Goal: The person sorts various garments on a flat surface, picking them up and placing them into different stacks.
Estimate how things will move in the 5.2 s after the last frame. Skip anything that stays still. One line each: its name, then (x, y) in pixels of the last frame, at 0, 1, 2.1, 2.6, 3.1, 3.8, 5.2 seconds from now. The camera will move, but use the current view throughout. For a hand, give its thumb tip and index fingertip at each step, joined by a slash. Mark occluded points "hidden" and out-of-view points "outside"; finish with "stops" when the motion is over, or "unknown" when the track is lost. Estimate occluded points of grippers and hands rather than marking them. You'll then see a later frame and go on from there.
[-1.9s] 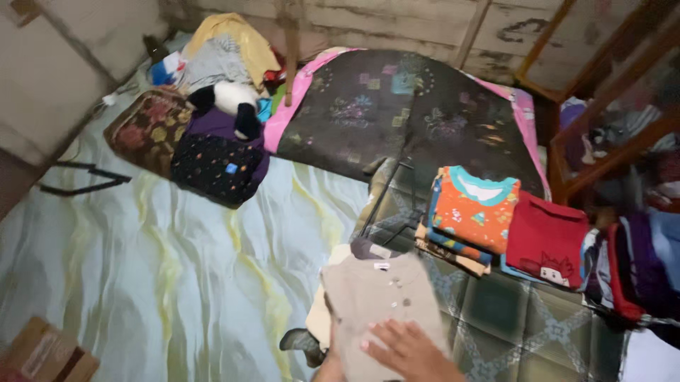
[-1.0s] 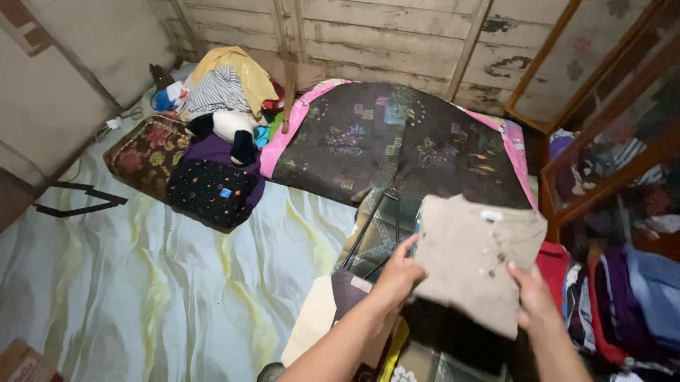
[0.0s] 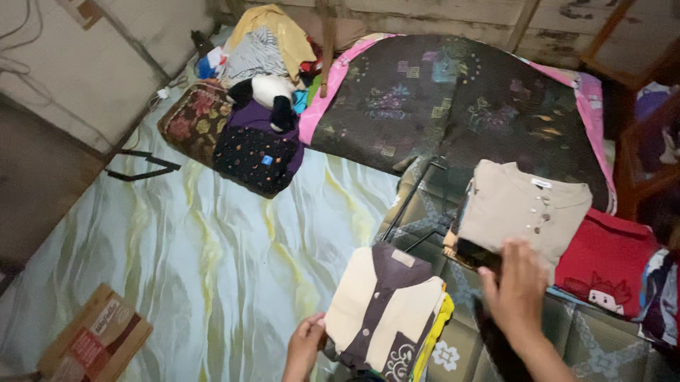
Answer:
cream and brown collared shirt: (380, 308) (396, 315) outside outside outside outside outside
left hand: (319, 321)/(322, 316) (345, 317)/(362, 319) outside/(567, 378) outside (441, 381)/(433, 355) (431, 380)/(419, 369) outside/(432, 370)
right hand: (478, 275)/(507, 243) (443, 302)/(419, 300) outside outside outside outside outside/(519, 357)

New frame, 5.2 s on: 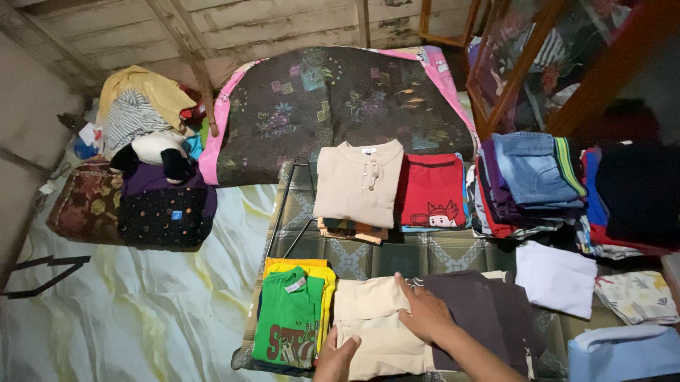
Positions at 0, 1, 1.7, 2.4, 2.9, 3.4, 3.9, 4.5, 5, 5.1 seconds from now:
cream and brown collared shirt: (430, 324) (475, 320) (480, 320) (479, 323) (484, 315) (436, 300) (432, 317) (432, 315) (428, 314) (427, 313)
left hand: (357, 339)/(354, 321) outside/(520, 345) (452, 335)/(449, 317) (443, 322)/(433, 311) (442, 321)/(434, 312) (460, 319)/(457, 299) (429, 323)/(428, 315) (410, 318)/(402, 315) (396, 321)/(380, 305) (399, 321)/(390, 309)
right hand: (404, 314)/(403, 276) (524, 318)/(504, 319) (509, 315)/(507, 306) (505, 321)/(535, 319) (509, 306)/(506, 296) (467, 297)/(458, 295) (461, 338)/(461, 315) (469, 314)/(485, 307) (459, 318)/(480, 307) (456, 315)/(484, 302)

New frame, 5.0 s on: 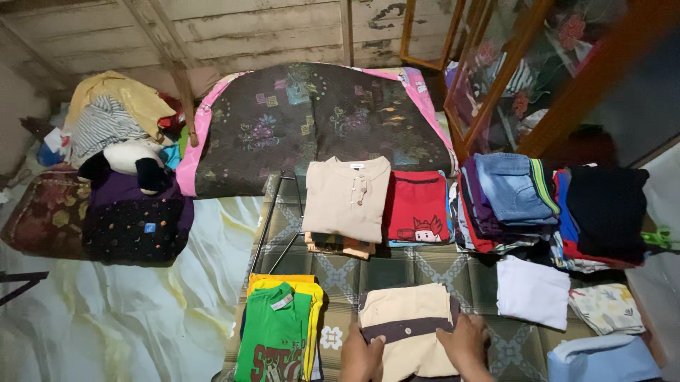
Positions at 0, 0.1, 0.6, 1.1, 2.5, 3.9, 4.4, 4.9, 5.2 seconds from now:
cream and brown collared shirt: (410, 329) (409, 327) (404, 313) (341, 185) (338, 196) stops
green printed T-shirt: (274, 333) (274, 333) (274, 333) (274, 333) (274, 333) (417, 311) (440, 325) (448, 341) (444, 344)
yellow cartoon-print garment: (317, 313) (317, 313) (317, 313) (317, 313) (317, 313) (317, 313) (276, 323) (275, 330) (269, 331)
left hand: (379, 337)/(363, 321) (382, 337)/(373, 325) (375, 319)/(380, 307) (333, 215)/(339, 206) (251, 355)/(245, 353) (360, 349)/(354, 328) (326, 323)/(309, 307) (319, 318)/(297, 289) (301, 313)/(281, 296)
right hand: (440, 331)/(459, 319) (437, 328)/(462, 314) (434, 314)/(437, 305) (351, 153)/(351, 126) (328, 273)/(333, 246) (449, 291)/(432, 281) (467, 295)/(453, 296) (478, 313)/(464, 314) (475, 315)/(460, 317)

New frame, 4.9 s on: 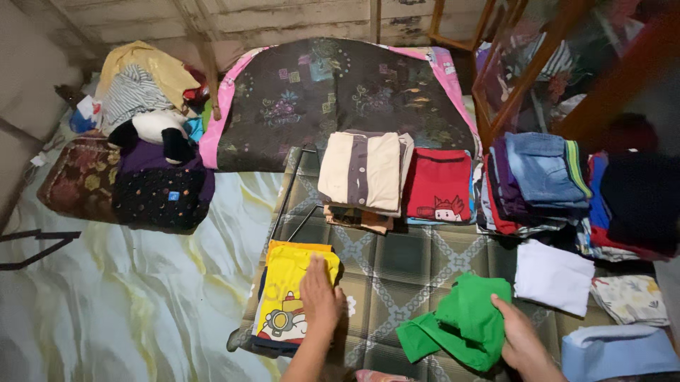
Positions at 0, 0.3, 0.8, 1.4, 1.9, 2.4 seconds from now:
green printed T-shirt: (463, 322) (459, 324) (449, 330) (479, 292) stops
yellow cartoon-print garment: (295, 295) (289, 297) (277, 290) (414, 284) (462, 190) (456, 166)
left hand: (337, 289)/(318, 260) (319, 283)/(301, 266) (262, 279)/(281, 271) (376, 273)/(395, 266) (425, 197)/(420, 168) (434, 228)/(436, 208)
right hand: (497, 298)/(482, 298) (493, 299)/(477, 300) (456, 302)/(466, 282) (441, 295)/(428, 260) (477, 218)/(472, 193) (449, 214)/(454, 191)

